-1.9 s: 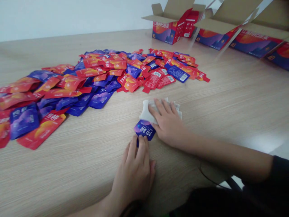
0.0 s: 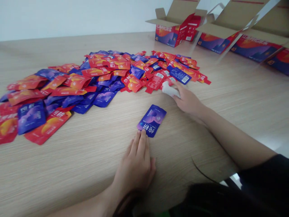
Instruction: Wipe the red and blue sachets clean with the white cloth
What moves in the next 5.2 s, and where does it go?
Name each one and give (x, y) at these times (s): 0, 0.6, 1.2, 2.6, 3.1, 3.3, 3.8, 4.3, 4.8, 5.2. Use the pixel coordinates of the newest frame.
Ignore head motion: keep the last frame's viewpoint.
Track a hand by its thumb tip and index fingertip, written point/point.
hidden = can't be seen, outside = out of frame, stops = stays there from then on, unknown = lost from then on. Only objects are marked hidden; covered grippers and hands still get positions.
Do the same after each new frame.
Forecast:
white cloth: (172, 90) (154, 123) (156, 120) (173, 96) (164, 103) (157, 113) (169, 91) (153, 121) (155, 118) (160, 105)
blue sachet: (152, 121) (150, 119) (151, 122) (153, 115) (151, 119) (148, 127) (153, 119) (152, 120) stops
left hand: (151, 157)/(148, 137) (151, 156)/(148, 139) (150, 157)/(149, 139) (144, 137)/(146, 122) (149, 146)/(147, 127) (149, 146)/(148, 131) (150, 149)/(150, 133) (149, 150)/(149, 137) (149, 149)/(150, 136) (149, 150)/(151, 134)
right hand: (173, 95)/(172, 80) (149, 127)/(141, 114) (152, 128)/(140, 117) (173, 100)/(163, 90) (155, 116)/(148, 104) (154, 121)/(145, 109) (170, 101)/(163, 85) (151, 126)/(141, 115) (153, 124)/(144, 111) (154, 121)/(145, 109)

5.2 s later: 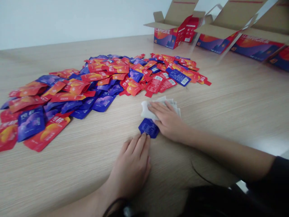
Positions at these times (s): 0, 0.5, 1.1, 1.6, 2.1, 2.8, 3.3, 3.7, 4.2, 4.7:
white cloth: (159, 109) (180, 98) (182, 98) (183, 99) (183, 99) (181, 97) (167, 105) (155, 112) (171, 98) (145, 125)
blue sachet: (149, 126) (156, 120) (158, 79) (160, 87) stops
blue sachet: (103, 103) (103, 103) (103, 103) (108, 102) (139, 120) (150, 123) (151, 125) (157, 134) (158, 129) (169, 121)
left hand: (148, 156)/(150, 139) (163, 146)/(163, 127) (164, 93)/(164, 85) (117, 102)/(118, 96) (157, 138)/(147, 123) (149, 138)/(141, 125) (157, 156)/(147, 138) (153, 156)/(151, 133) (162, 162)/(157, 140) (148, 134)/(149, 120)
right hand: (154, 125)/(144, 113) (175, 103)/(170, 94) (179, 104)/(172, 96) (179, 106)/(172, 97) (180, 106)/(174, 96) (183, 104)/(175, 96) unknown

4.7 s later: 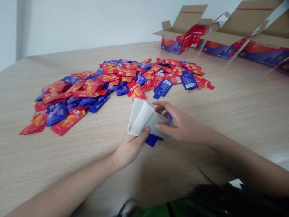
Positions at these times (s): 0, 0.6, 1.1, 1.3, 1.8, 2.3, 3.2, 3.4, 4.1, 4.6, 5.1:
white cloth: (147, 119) (151, 124) (152, 134) (156, 142) (164, 133) (159, 127) (162, 120) (165, 116) (158, 130) (160, 129) (163, 117)
blue sachet: (154, 137) (154, 137) (154, 137) (154, 137) (154, 137) (154, 137) (154, 134) (155, 131) (158, 127) (159, 125) (153, 130)
left hand: (148, 128)/(150, 117) (149, 134)/(153, 125) (145, 122)/(149, 126) (154, 134)/(157, 128) (153, 131)/(160, 121) (155, 128)/(157, 121) (160, 158)/(159, 138) (159, 162)/(157, 142) (156, 158)/(151, 144) (156, 156)/(152, 139) (155, 156)/(152, 139)
right hand: (155, 129)/(148, 108) (159, 130)/(163, 127) (159, 143)/(153, 148) (160, 146)/(153, 149) (160, 123)/(158, 117) (157, 140)/(158, 115) (158, 129)/(152, 116) (157, 129)/(154, 114) (156, 135)/(149, 120) (158, 131)/(150, 117) (158, 128)/(151, 114)

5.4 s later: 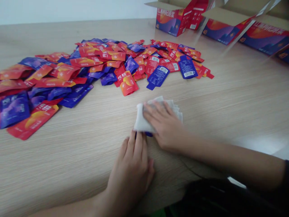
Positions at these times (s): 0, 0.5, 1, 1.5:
white cloth: (157, 116) (159, 109) (165, 98) (156, 112)
blue sachet: (148, 128) (147, 125) (150, 119) (148, 127)
right hand: (152, 123)/(145, 107) (154, 121)/(145, 105) (157, 118)/(146, 104) (153, 125)/(142, 111)

